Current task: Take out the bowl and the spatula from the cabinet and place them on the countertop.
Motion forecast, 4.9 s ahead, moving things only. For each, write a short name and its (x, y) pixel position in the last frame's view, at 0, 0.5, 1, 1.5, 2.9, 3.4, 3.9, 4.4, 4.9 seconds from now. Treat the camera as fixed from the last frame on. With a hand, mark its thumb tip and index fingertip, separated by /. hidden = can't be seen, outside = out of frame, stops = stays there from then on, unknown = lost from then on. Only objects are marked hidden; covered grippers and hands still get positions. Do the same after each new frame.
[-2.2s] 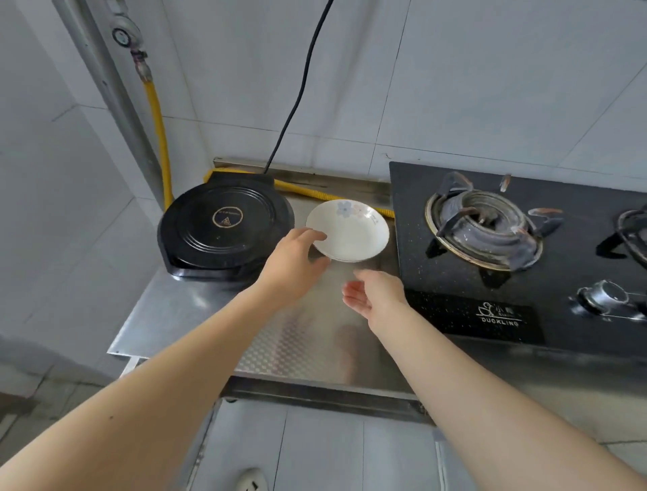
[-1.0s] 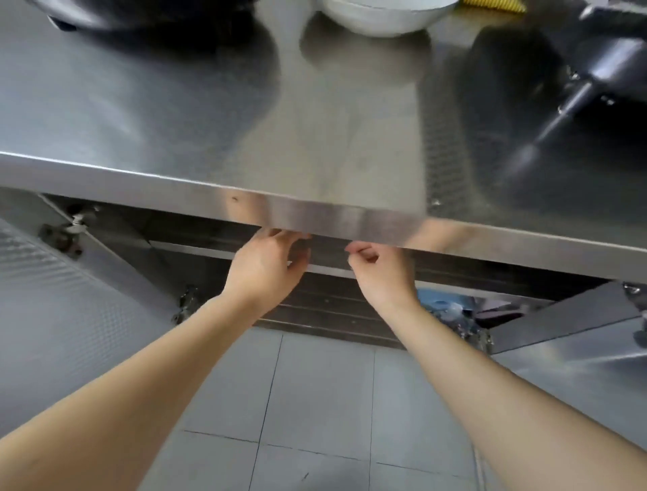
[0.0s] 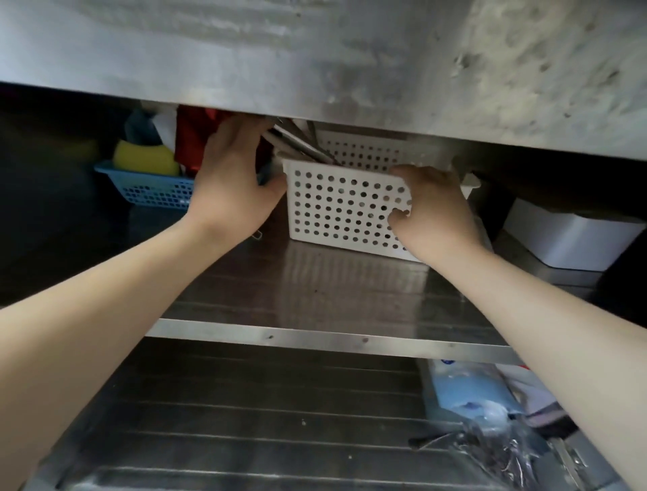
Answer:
metal spatula: (313, 150) (346, 185) (341, 179) (358, 152) (587, 366) hidden hidden outside outside
white perforated basket: (359, 200) (375, 204) (375, 204) (368, 203) hidden hidden hidden hidden hidden
left hand: (282, 168)/(273, 118) (299, 182)/(295, 159) (284, 176)/(279, 158) (289, 161)/(285, 141) (303, 307)/(301, 373) unknown
right hand: (397, 210)/(391, 169) (403, 252)/(395, 211) (407, 249)/(393, 216) (413, 211)/(406, 176) (482, 350)/(470, 359) unknown

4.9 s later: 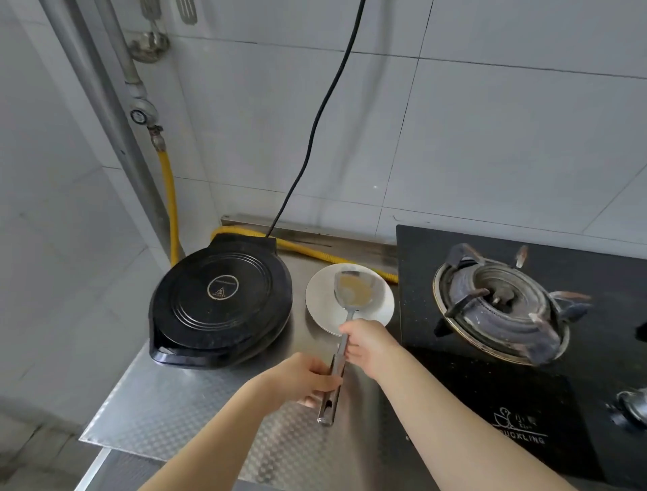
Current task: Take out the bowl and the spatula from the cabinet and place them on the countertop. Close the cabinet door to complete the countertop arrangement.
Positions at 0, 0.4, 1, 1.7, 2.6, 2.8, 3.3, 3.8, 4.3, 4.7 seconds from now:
beige cabinet door with metal lining: (113, 474) (113, 474) (113, 474) (113, 474) (113, 474) outside outside outside (244, 477) (234, 461)
left hand: (340, 382)/(336, 388) (348, 379)/(343, 389) (186, 324)/(145, 304) (173, 339)/(158, 321) outside outside outside outside outside/(265, 465) outside
right hand: (339, 331)/(342, 328) (345, 334)/(348, 327) (257, 313)/(293, 291) (255, 338)/(289, 303) outside outside outside outside outside outside

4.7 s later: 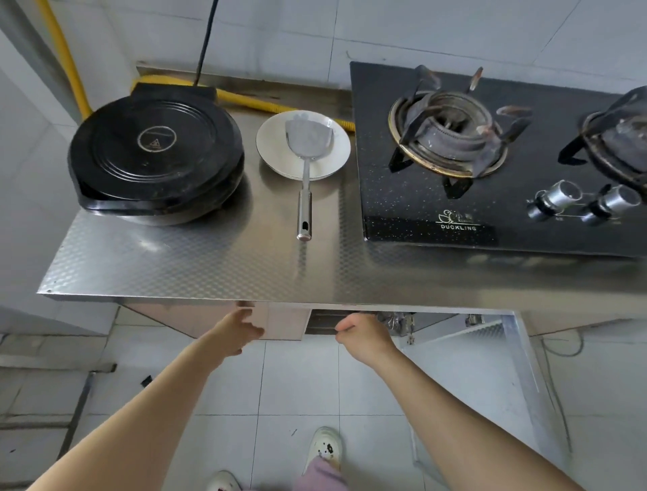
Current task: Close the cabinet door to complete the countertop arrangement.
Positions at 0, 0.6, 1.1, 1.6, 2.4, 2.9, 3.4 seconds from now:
beige cabinet door with metal lining: (480, 390) (480, 390) (486, 423) (469, 419) (377, 343) (390, 329) (398, 324)
left hand: (262, 332)/(257, 318) (410, 387)/(412, 361) (522, 419)/(521, 393) (492, 389)/(489, 361) (339, 321)/(346, 293) (339, 318)/(312, 269) (327, 328)/(315, 262)
right hand: (344, 338)/(346, 335) (460, 390)/(450, 378) (590, 444)/(574, 421) (540, 423)/(552, 427) (396, 338)/(393, 337) (378, 273)/(367, 300) (374, 268)/(362, 283)

